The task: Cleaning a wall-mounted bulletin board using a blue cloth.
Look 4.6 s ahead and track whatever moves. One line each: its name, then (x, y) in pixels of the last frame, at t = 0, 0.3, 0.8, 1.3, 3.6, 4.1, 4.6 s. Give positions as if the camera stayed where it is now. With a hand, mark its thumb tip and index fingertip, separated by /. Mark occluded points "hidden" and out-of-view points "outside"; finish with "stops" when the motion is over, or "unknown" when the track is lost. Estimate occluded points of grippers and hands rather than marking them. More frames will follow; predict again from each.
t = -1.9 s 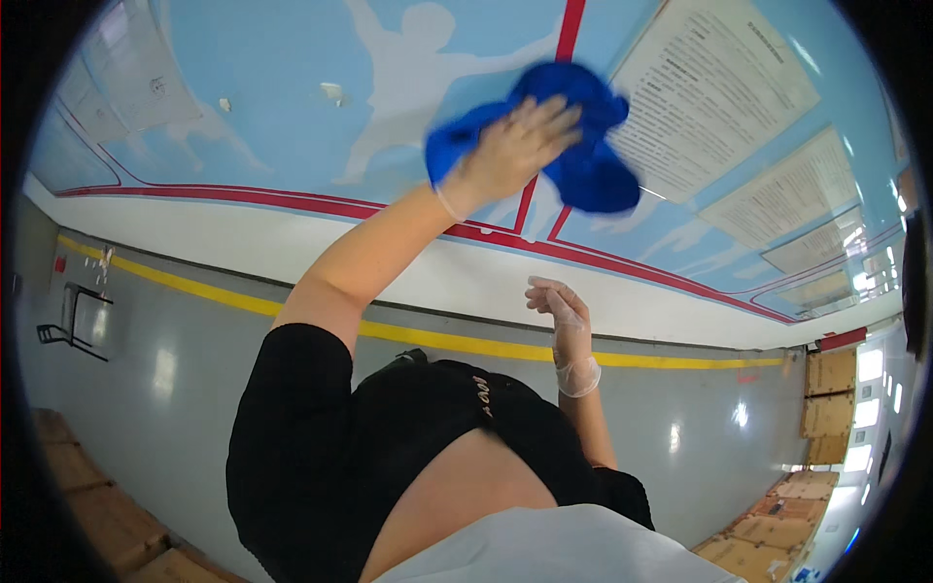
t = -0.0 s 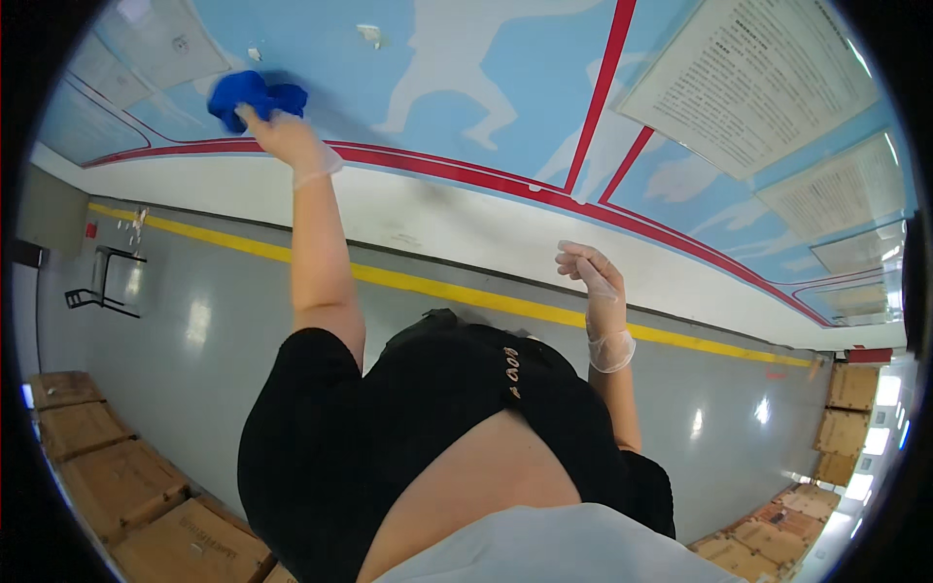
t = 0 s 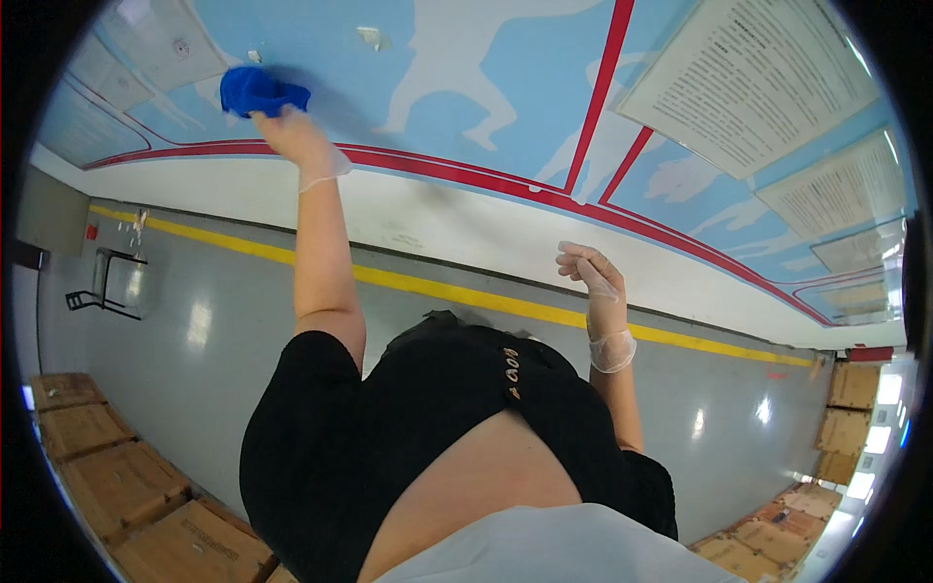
blue cloth: (259, 93) (377, 53) (462, 120) (549, 192) hidden hidden hidden
left hand: (284, 94)/(263, 79) (400, 57)/(391, 23) (475, 133)/(478, 104) (538, 199)/(550, 193) unknown
right hand: (578, 262)/(561, 251) (581, 269)/(565, 255) (586, 275)/(569, 260) (616, 319)/(605, 300) (635, 248)/(624, 236) (618, 231)/(604, 218) (617, 256)/(604, 241)

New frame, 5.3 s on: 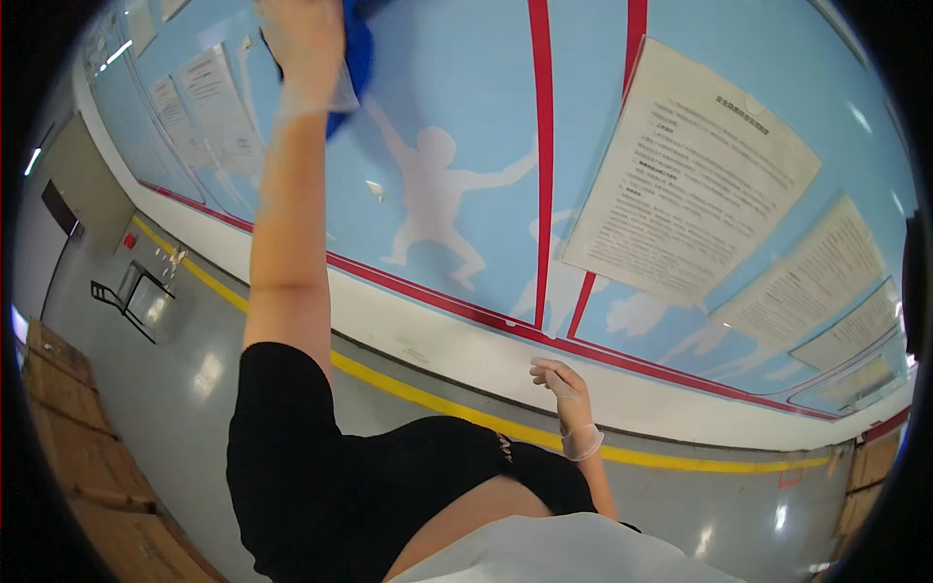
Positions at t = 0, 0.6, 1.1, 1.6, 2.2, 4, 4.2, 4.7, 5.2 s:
blue cloth: (341, 55) (539, 94) (311, 36) (298, 29) (448, 191) hidden (350, 165) (296, 218) (416, 283)
left hand: outside (534, 115)/(587, 96) (275, 30)/outside outside (439, 224)/(461, 183) (286, 299)/(303, 297) (285, 297)/(303, 296) unknown
right hand: (546, 374)/(535, 364) (537, 368)/(525, 360) (517, 364)/(507, 355) (452, 334)/(444, 324) (438, 246)/(496, 209) unknown

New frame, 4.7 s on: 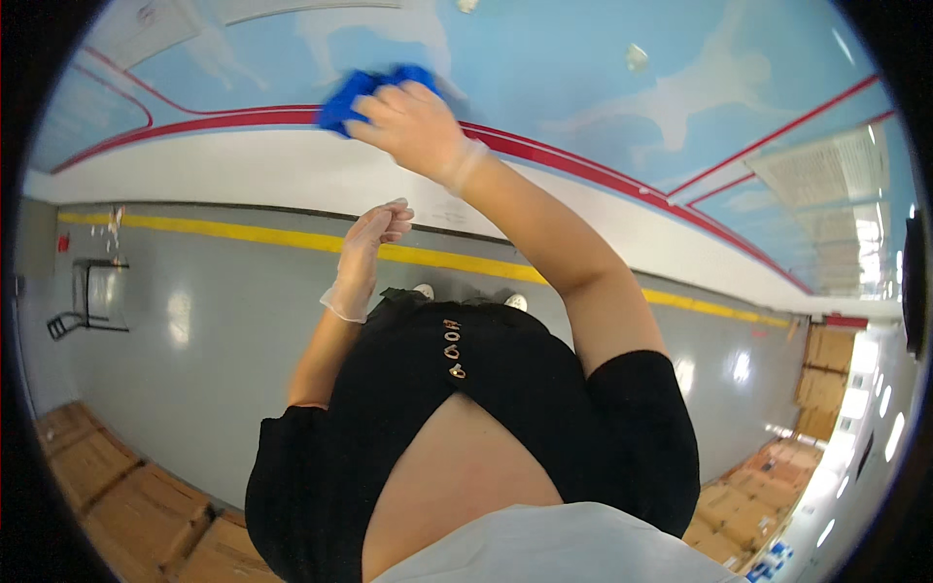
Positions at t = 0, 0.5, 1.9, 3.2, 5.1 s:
blue cloth: (376, 98) (525, 158) outside hidden hidden
right hand: (386, 133)/(367, 130) (541, 175)/(536, 176) outside unknown

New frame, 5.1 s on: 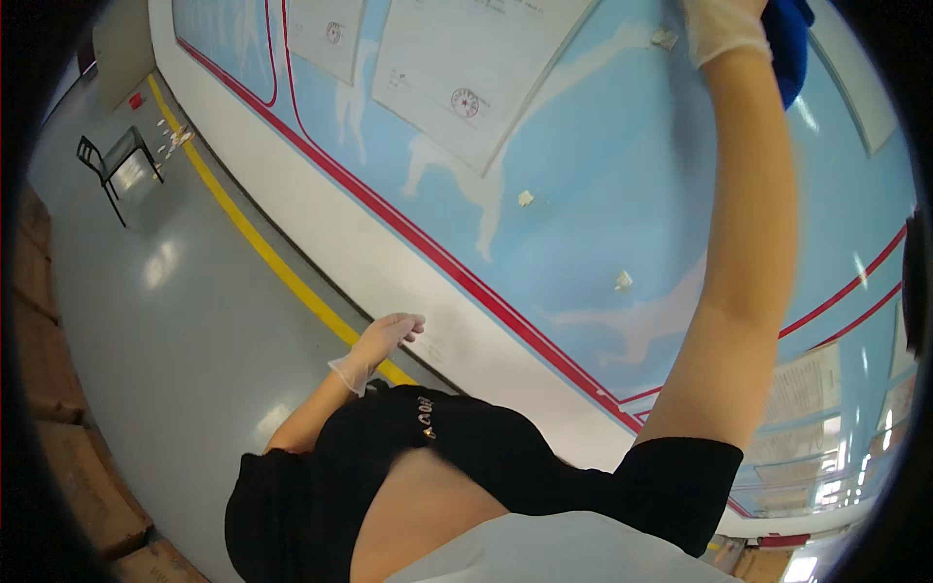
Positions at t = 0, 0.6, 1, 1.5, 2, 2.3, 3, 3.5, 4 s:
blue cloth: (784, 41) (497, 205) (402, 321) (468, 206) (427, 156) (273, 105) (423, 193) (316, 123) (466, 258)
left hand: (407, 322)/(419, 324) (394, 344)/(406, 344) (392, 342)/(387, 316) (486, 252)/(508, 230) (415, 176)/(430, 171) (294, 104)/(289, 92) (391, 203)/(396, 200) (319, 127)/(312, 115) (432, 262)/(441, 263)
right hand: outside (463, 218)/(452, 194) (402, 304)/(393, 291) (508, 319)/(505, 296) (485, 330)/(481, 315) (431, 302)/(425, 289) (446, 320)/(442, 304) (445, 324)/(438, 307) (456, 329)/(450, 315)

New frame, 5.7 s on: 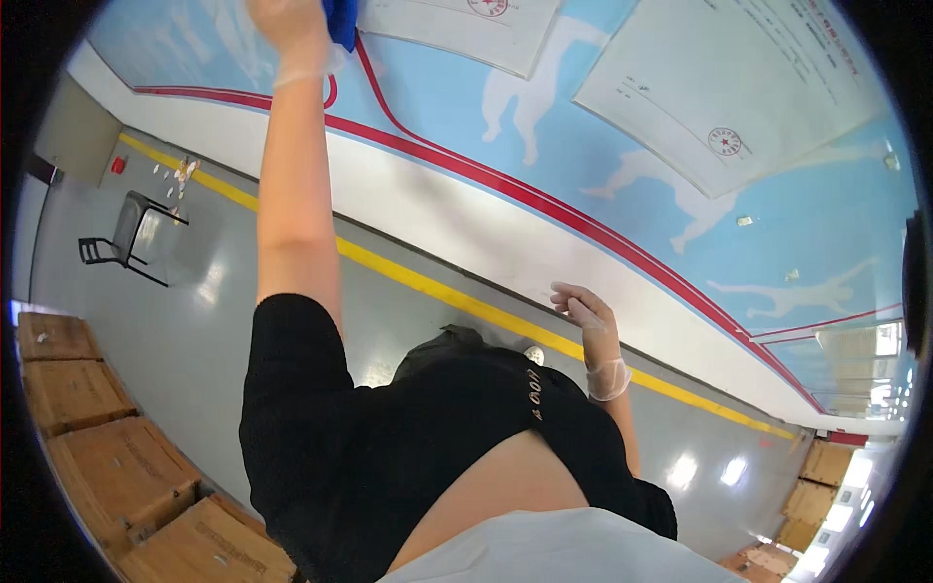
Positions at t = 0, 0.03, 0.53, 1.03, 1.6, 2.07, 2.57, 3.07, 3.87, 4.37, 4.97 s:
blue cloth: (338, 20) (348, 18) (363, 131) (367, 8) outside (461, 117) outside (508, 81) (609, 102) (721, 171) (757, 80)
left hand: outside outside (322, 99)/(320, 98) outside/(412, 1) outside (480, 111)/(470, 98) unknown
right hand: (569, 304)/(557, 290) (569, 305)/(557, 291) (568, 304)/(556, 291) (572, 304)/(560, 291) (590, 290)/(575, 279) (608, 300)/(594, 289) (617, 305)/(605, 295) (611, 303)/(597, 293) (573, 149)/(556, 115) (723, 197)/(713, 163) (717, 110)/(694, 66)

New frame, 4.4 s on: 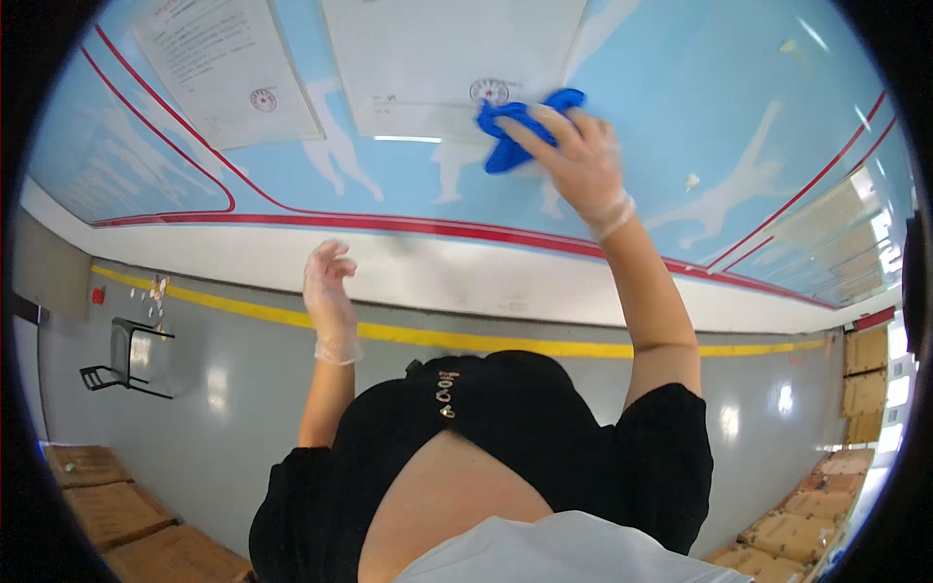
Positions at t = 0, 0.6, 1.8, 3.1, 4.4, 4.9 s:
blue cloth: (525, 125) (493, 24) hidden hidden hidden (227, 140)
left hand: (311, 261)/(330, 244) (362, 267)/(388, 263) (462, 269)/(480, 274) (270, 278)/(283, 281) stops
right hand: (546, 147)/(507, 123) (470, 77)/(421, 58) unknown

